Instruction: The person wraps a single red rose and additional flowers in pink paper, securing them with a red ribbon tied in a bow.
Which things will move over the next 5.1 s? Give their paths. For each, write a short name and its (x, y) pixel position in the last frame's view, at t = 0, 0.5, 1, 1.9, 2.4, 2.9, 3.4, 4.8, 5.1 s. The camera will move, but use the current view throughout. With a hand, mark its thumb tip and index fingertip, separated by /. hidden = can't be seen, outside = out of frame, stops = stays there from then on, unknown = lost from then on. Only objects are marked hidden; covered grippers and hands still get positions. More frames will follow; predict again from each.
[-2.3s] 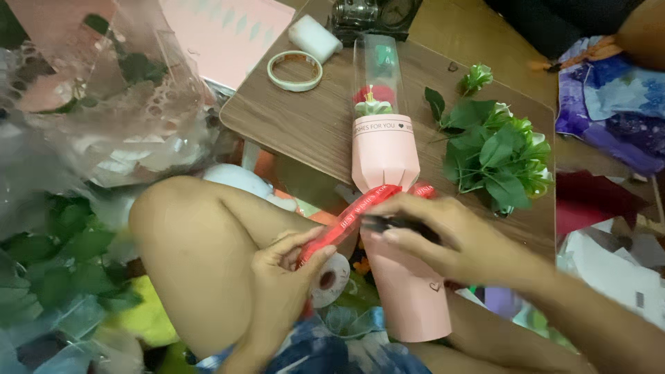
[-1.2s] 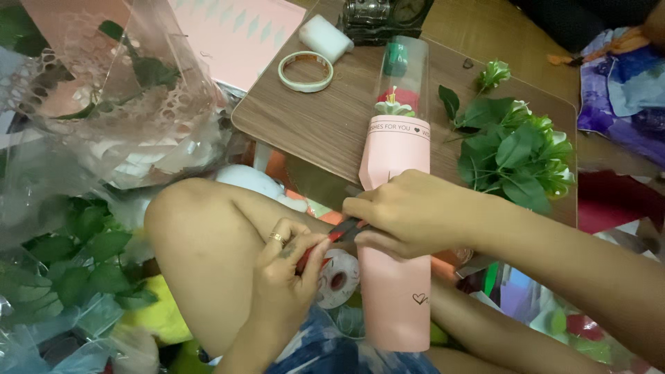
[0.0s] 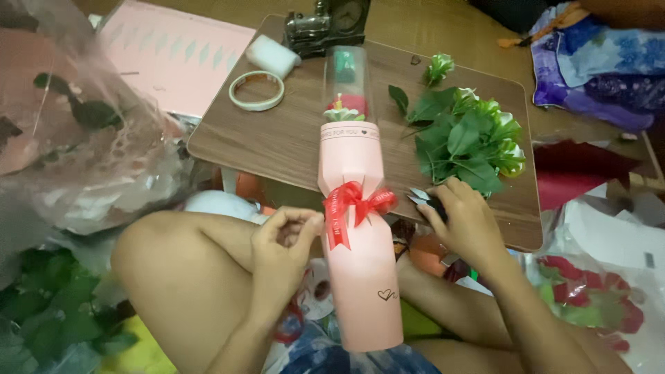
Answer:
rose bouquet in pink paper with red bow: (354, 199) (363, 199) (368, 198) (361, 199) (351, 206) (346, 208) (345, 205) (351, 200) (354, 206)
left hand: (317, 223)/(319, 225) (336, 208)/(326, 200) (342, 218)/(334, 185) (332, 204)/(329, 203) (314, 214)/(305, 232) (307, 222)/(310, 232) (306, 218)/(311, 229) (324, 228)/(314, 221) (339, 229)/(314, 203)
right hand: (422, 213)/(430, 200) (411, 205)/(414, 188) (383, 215)/(377, 184) (379, 208)/(379, 200) (375, 212)/(377, 214) (377, 218)/(375, 229) (375, 215)/(370, 226) (327, 241)/(346, 229) (363, 273)/(368, 285)

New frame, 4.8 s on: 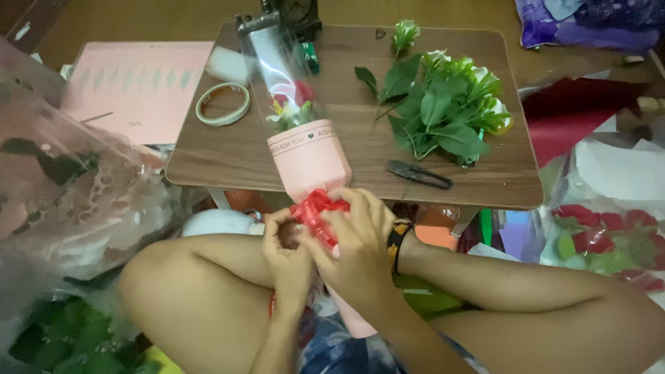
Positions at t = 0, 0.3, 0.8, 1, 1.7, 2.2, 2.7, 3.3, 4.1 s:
rose bouquet in pink paper with red bow: (318, 197) (326, 201) (320, 199) (323, 193) (331, 193) (331, 235) (370, 272) (453, 328) (502, 359)
left hand: (310, 226)/(298, 222) (328, 224)/(299, 203) (321, 222)/(311, 210) (286, 218)/(284, 210) (332, 224)/(322, 208) (341, 259)/(323, 230) (379, 294)/(382, 269) (405, 328)/(452, 289) (412, 316)/(463, 300)
right hand: (304, 242)/(322, 226) (346, 266)/(355, 276) (340, 274)/(358, 273) (367, 239)/(373, 238) (367, 210)/(364, 191) (379, 254)/(368, 243) (565, 307)/(539, 276) outside outside

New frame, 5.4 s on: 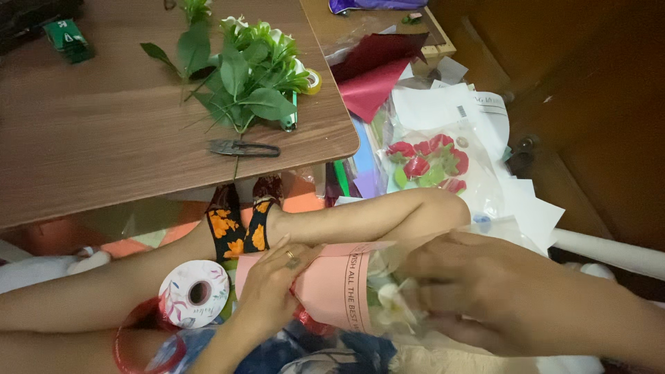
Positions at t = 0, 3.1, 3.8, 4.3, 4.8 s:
rose bouquet in pink paper with red bow: (338, 289) (281, 267) (266, 263) (284, 261) (277, 258)
right hand: (424, 326)/(411, 315) (277, 132)/(281, 135) (250, 150)/(254, 167) (265, 158)/(260, 153) (287, 181)/(302, 156)

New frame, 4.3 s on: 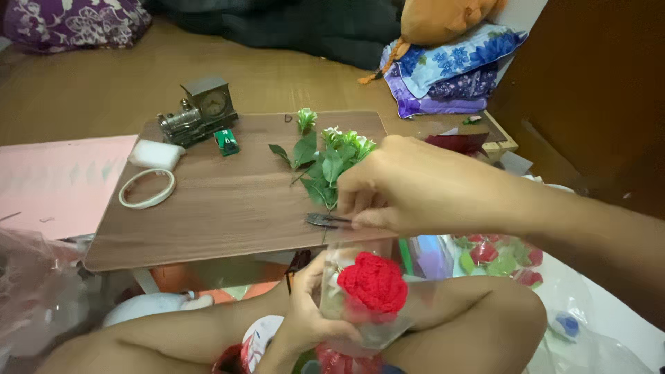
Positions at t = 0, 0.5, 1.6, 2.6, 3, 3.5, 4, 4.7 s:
rose bouquet in pink paper with red bow: (361, 310) (354, 308) (353, 309) (351, 305) (348, 303) (353, 303) (346, 293) (350, 285)
left hand: (360, 343)/(357, 257) (359, 335)/(356, 258) (356, 333)/(355, 261) (353, 323)/(350, 255) (353, 325)/(351, 255) (352, 335)/(344, 261) (355, 317)/(346, 264) (371, 321)/(346, 270)
right hand: (358, 231)/(355, 227) (368, 248)/(379, 231) (356, 236)/(363, 243) (361, 243)/(355, 237) (349, 225)/(359, 238) (356, 222)/(362, 230) (353, 202)/(348, 208) (380, 222)/(362, 221)

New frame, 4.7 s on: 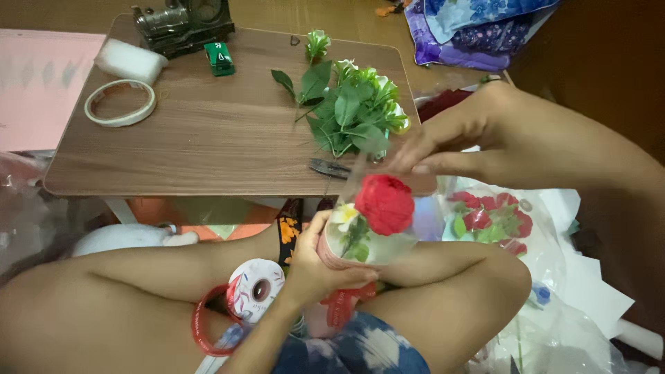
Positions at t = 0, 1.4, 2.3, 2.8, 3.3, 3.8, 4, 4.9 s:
rose bouquet in pink paper with red bow: (362, 244) (351, 252) (318, 225) (312, 218) (313, 237) (312, 232) (292, 207) (308, 182)
left hand: (375, 281)/(351, 225) (370, 294)/(353, 232) (319, 225)/(296, 184) (327, 261)/(320, 243) (326, 311)/(352, 229) (233, 331)/(311, 270) (297, 267)/(324, 216) (321, 251)/(313, 202)
right hand: (419, 179)/(394, 175) (383, 221)/(346, 228) (323, 279)/(327, 232) (318, 267)/(322, 246) (328, 264)/(326, 248) (368, 248)/(371, 250) (330, 272)/(328, 224) (335, 282)/(344, 221)

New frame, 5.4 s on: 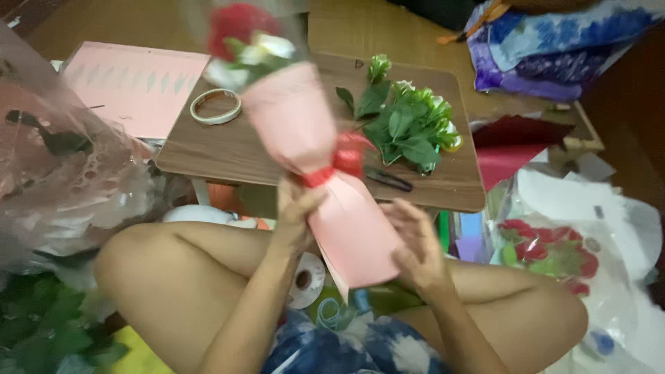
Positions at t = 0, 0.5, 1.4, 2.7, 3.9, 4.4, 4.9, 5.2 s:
rose bouquet in pink paper with red bow: (306, 151) (233, 164) (218, 189) (210, 186) (211, 200) (208, 201) (215, 189) (213, 173)
left hand: (329, 195)/(315, 159) (269, 204)/(299, 156) (271, 224)/(288, 160) (254, 205)/(252, 154) (253, 222)/(229, 159) (252, 228)/(238, 160) (261, 214)/(214, 159) (263, 192)/(248, 145)
right hand: (399, 256)/(405, 206) (369, 285)/(399, 276) (398, 261)/(408, 262) (405, 219)/(434, 210) (417, 222)/(427, 235) (389, 246)/(411, 216) (426, 216)/(400, 227) (432, 214)/(413, 232)

